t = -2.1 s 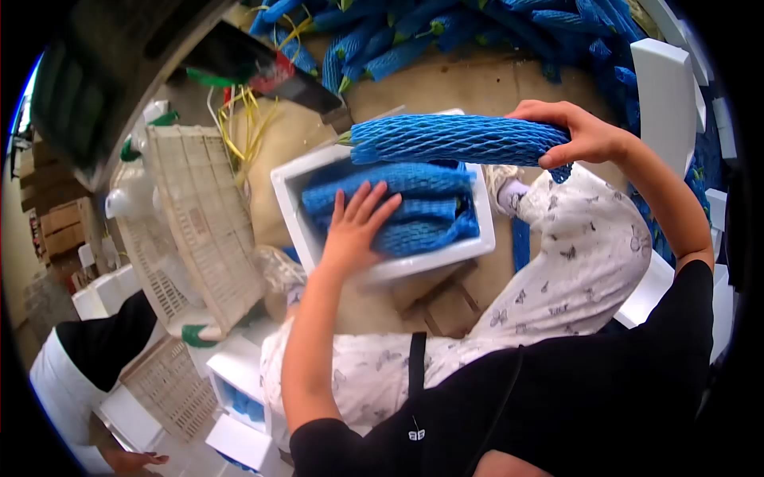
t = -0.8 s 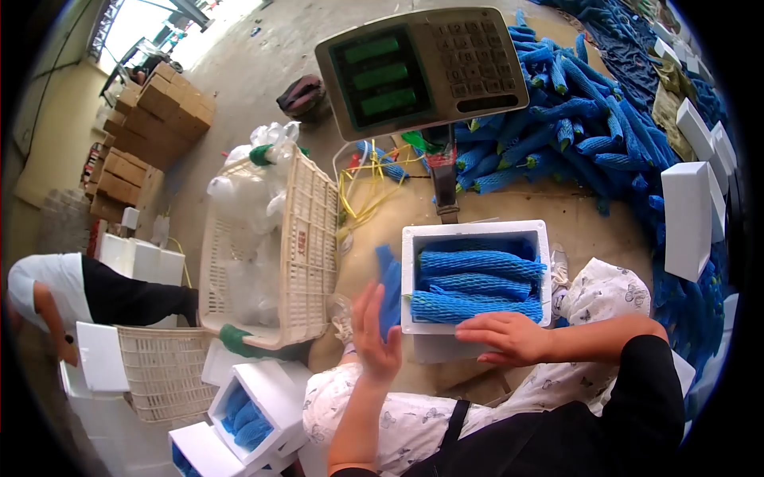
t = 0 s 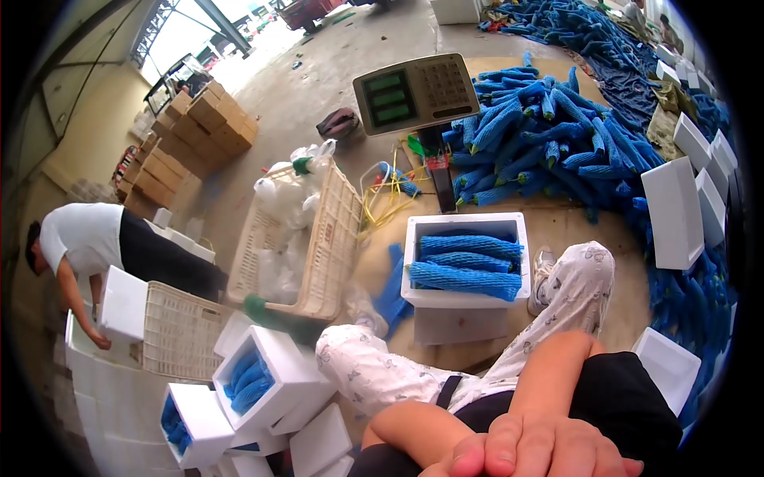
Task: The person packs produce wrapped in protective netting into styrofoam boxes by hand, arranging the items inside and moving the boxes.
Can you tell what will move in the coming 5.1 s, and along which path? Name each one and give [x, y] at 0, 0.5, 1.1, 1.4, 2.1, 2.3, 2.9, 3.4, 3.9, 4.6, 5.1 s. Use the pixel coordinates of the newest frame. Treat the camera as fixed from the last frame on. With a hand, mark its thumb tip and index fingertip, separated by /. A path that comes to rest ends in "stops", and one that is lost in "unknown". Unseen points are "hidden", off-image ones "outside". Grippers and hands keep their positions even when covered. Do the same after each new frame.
left hand: outside/[356, 459] outside [376, 471]/[364, 408] outside/[355, 470] outside outside outside [425, 332]/[441, 293] [453, 311]/[446, 298] [467, 331]/[459, 315] [413, 287]/[406, 270]

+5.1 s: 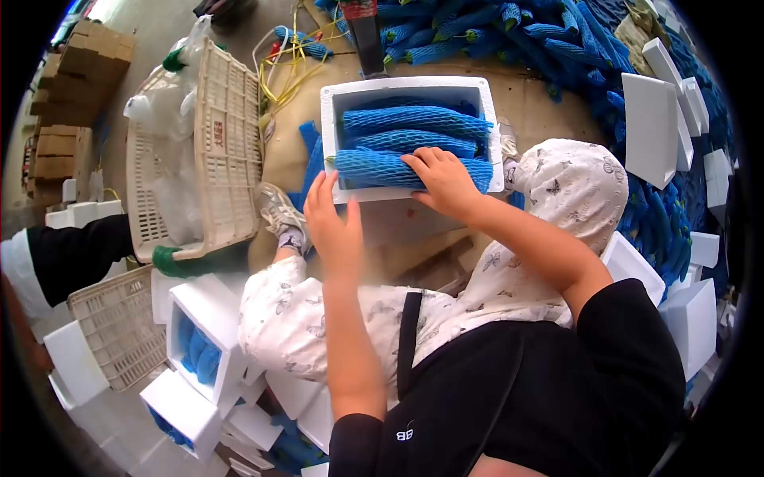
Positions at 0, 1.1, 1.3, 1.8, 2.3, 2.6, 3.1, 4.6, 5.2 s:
gourd in blue netting: [408, 169] [490, 78] [482, 77] [486, 74] [418, 102] [410, 105] [412, 108] hidden hidden
white styrofoam box: [633, 266] [633, 266] [633, 266] [633, 266] [633, 266] [633, 266] [633, 266] [633, 266] [636, 290]
left hand: [349, 198]/[333, 174] [373, 168]/[385, 142] [375, 181]/[381, 153] [385, 158]/[372, 147] [407, 138]/[394, 119] [400, 136]/[391, 120] [390, 130]/[365, 99] unknown
right hand: [416, 192]/[406, 160] [484, 92]/[490, 74] [481, 95]/[487, 76] [483, 90]/[489, 75] [404, 115]/[394, 95] [401, 116]/[384, 103] [454, 110]/[454, 108] unknown

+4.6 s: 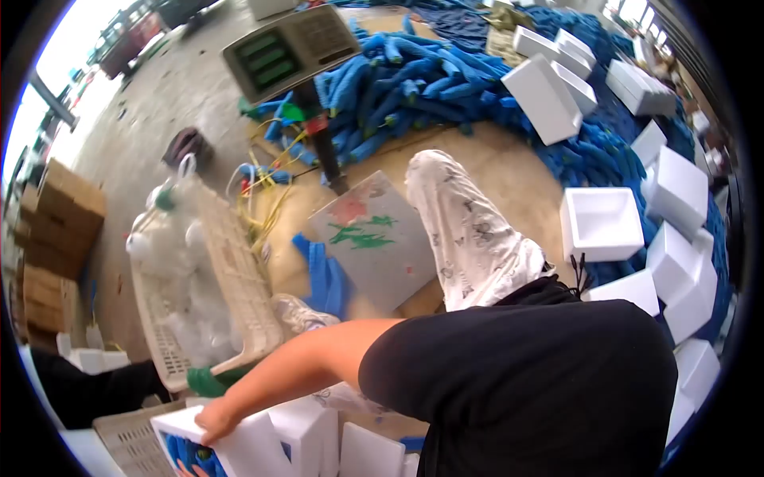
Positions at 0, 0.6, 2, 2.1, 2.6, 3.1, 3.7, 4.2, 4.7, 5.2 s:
white styrofoam box: [602, 223] [607, 214] [361, 219] [361, 219] [374, 231] [367, 244] stops
clear plastic ice bottle: hidden hidden [190, 227] [198, 252] [226, 229] [378, 257] [379, 270] [382, 260] stops
pair of gourds in blue netting: hidden hidden hidden hidden hidden hidden [458, 105] [453, 146] [447, 175] [434, 152]

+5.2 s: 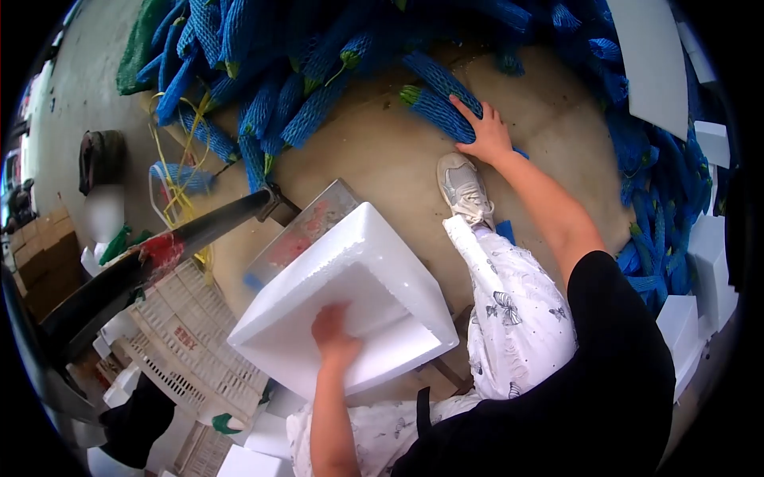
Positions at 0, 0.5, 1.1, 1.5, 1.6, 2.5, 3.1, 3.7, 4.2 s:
pair of gourds in blue netting: [454, 110] [332, 337] [319, 303] [312, 291] [306, 297] [305, 299] [305, 289] [314, 292] [327, 306]
left hand: [352, 335]/[348, 305] [362, 342]/[347, 308] [325, 324]/[305, 311] [330, 312]/[317, 305] [353, 307]/[345, 297] [365, 279]/[356, 266] [309, 326]/[293, 321] [306, 329]/[287, 318] [377, 332]/[374, 297]
right hand: [457, 149]/[453, 97] [373, 341]/[297, 363] [348, 296]/[332, 293] [355, 283]/[353, 274] [354, 305]/[352, 297] [315, 171]/[299, 164] [375, 276]/[368, 263] [386, 288]/[381, 281] [324, 128]/[304, 120]

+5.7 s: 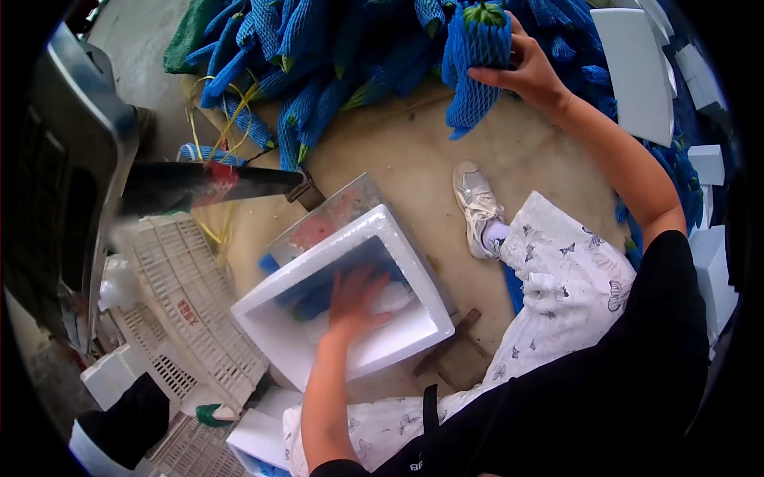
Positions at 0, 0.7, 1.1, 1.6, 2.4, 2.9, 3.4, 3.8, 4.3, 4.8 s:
gourd in blue netting: [483, 54] [354, 332] [363, 332] [365, 339] stops
gourd in blue netting: [460, 66] [360, 373] [340, 301] [355, 314] stops
gourd in blue netting: hidden hidden hidden hidden [430, 121] [452, 131] [451, 147] [401, 234] [329, 325] [324, 327]
gourd in blue netting: hidden hidden hidden hidden [412, 65] [420, 119] [433, 133] [378, 177] [328, 292] [312, 299]
left hand: [387, 316]/[386, 276] [346, 356]/[336, 324] [358, 351]/[349, 330] [368, 324]/[353, 304] [372, 330]/[350, 316] [370, 315]/[347, 308] [369, 315]/[350, 301] [368, 321]/[351, 305] [372, 330]/[350, 319] [372, 329]/[348, 318]
right hand: [477, 79]/[469, 50] [304, 428]/[290, 344] [325, 322]/[323, 296] [385, 266]/[373, 261] [429, 107]/[416, 92] [413, 152]/[388, 136] [466, 156]/[430, 128] [455, 232]/[409, 180] [359, 318]/[324, 303] [359, 306]/[314, 309]

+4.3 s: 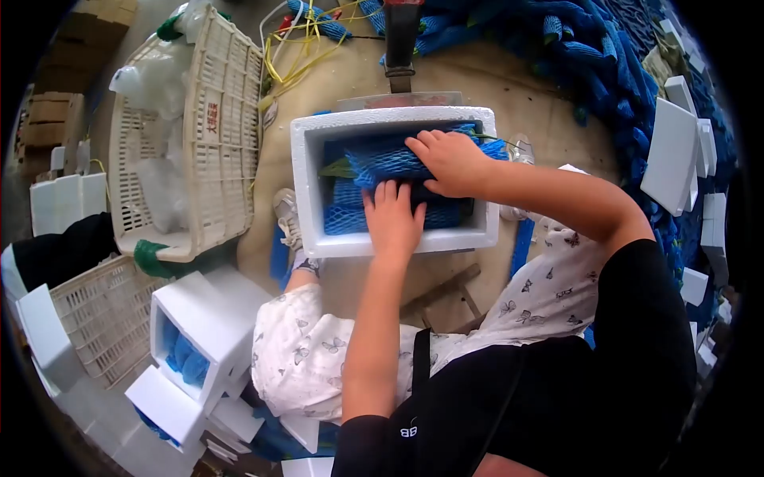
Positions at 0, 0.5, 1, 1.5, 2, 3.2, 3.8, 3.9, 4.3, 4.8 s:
gourd in blue netting: [406, 163] [401, 162] [390, 166] [396, 165] [396, 165] [396, 165] hidden hidden hidden hidden
gourd in blue netting: [412, 141] [387, 143] [387, 143] [391, 142] [391, 144] [388, 149] hidden hidden hidden hidden
left hand: [422, 207]/[408, 185] [424, 204]/[409, 181] [422, 203]/[411, 180] [377, 161]/[370, 151] [372, 159]/[353, 140] [367, 167]/[343, 146] [394, 190]/[384, 150] [401, 198]/[396, 153] [447, 160]/[444, 148] [438, 176]/[433, 161]
right hand: [428, 179]/[405, 147] [437, 166]/[395, 145] [448, 161]/[438, 152] [445, 138]/[439, 130] [463, 131]/[452, 123] [443, 143]/[437, 141] [433, 173]/[433, 171] [444, 175]/[443, 169] [502, 80]/[499, 72] [485, 0]/[502, 11]

